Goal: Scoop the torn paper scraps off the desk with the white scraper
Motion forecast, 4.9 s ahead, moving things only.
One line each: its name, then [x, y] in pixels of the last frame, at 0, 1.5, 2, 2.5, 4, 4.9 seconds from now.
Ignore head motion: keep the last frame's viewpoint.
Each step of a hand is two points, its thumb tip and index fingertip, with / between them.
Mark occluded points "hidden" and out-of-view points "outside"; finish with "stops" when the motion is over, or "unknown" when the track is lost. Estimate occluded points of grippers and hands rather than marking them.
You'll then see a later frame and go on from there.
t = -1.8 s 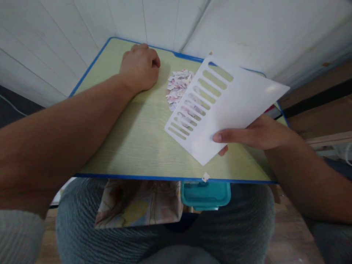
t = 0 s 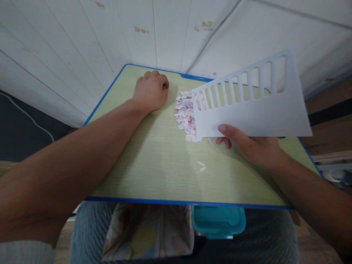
white slotted plastic scraper: [250, 103] [226, 144] [226, 143] [227, 136] [257, 102] [252, 103]
thin white paper scraps: [202, 166] [221, 205] [221, 204] [218, 196] hidden hidden
right hand: [214, 127]/[224, 145] [221, 184]/[228, 184] [222, 184]/[226, 177] [221, 172]/[225, 169] [219, 127]/[234, 142] [215, 128]/[226, 145]

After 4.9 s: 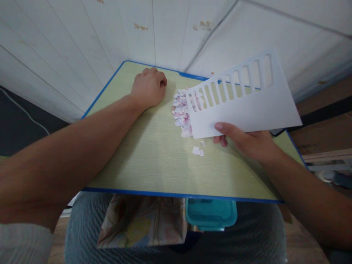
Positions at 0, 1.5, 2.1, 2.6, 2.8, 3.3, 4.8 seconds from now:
white slotted plastic scraper: [244, 101] [221, 133] [217, 144] [216, 138] [216, 144] [258, 97] [239, 112]
small clump of paper scraps: [198, 152] [212, 193] [212, 199] [213, 193] [212, 201] hidden hidden
right hand: [209, 125]/[220, 142] [215, 166]/[219, 166] [216, 177]/[219, 176] [215, 166]/[221, 166] [216, 174]/[219, 173] [224, 120]/[233, 130] [211, 130]/[227, 142]

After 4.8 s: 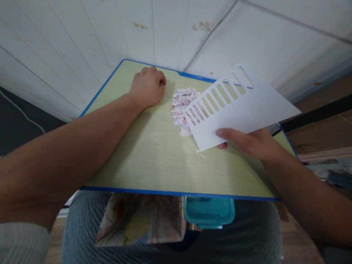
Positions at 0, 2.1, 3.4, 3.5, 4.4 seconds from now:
white slotted plastic scraper: [238, 111] [262, 92] [241, 102] [242, 99] [238, 105]
left hand: [161, 86]/[168, 87] [160, 83]/[166, 86] [169, 86]/[171, 86] [166, 86]/[170, 87] [169, 86]/[172, 87]
right hand: [210, 129]/[225, 141] [226, 117]/[238, 126] [209, 125]/[223, 140] [209, 122]/[220, 138] [206, 129]/[222, 145]

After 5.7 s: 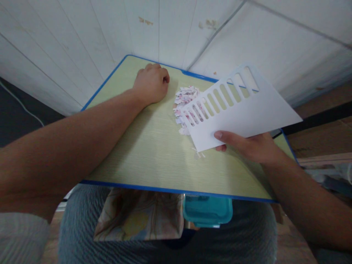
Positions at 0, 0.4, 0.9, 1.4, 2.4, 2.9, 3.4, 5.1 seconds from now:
white slotted plastic scraper: [238, 111] [238, 114] [238, 114] [237, 116] [238, 116] [233, 121] [239, 107] [218, 140]
small white paper scrap: [197, 152] [196, 158] [196, 156] [196, 155] [198, 160] [195, 165] hidden hidden
right hand: [208, 135]/[223, 148] [209, 138]/[225, 151] [207, 140]/[223, 150] [208, 142]/[221, 150] [208, 142]/[223, 152] [205, 148]/[219, 158] [204, 125]/[216, 144] [191, 169]/[204, 173]

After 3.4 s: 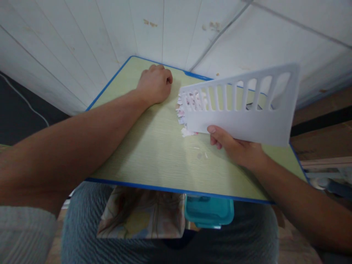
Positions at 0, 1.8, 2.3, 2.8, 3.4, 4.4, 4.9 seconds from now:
white slotted plastic scraper: [242, 109] [221, 141] [222, 137] [231, 128] [242, 117] [221, 140] [259, 104]
right hand: [206, 126]/[218, 145] [193, 169]/[206, 174] [195, 170]/[207, 183] unknown

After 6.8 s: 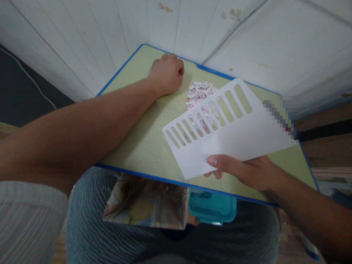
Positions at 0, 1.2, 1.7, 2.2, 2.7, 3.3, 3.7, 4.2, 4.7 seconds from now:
white slotted plastic scraper: [225, 132] [228, 135] [241, 129] [276, 104] [256, 111] [248, 115] [237, 122] [239, 123] [219, 133]
right hand: [204, 160]/[221, 179] [204, 163]/[211, 180] [207, 158]/[221, 177] [234, 129]/[246, 139] [224, 132]/[238, 144] [223, 138]/[232, 146] [213, 146]/[222, 156] [230, 146]/[236, 145] [208, 157]/[218, 152]

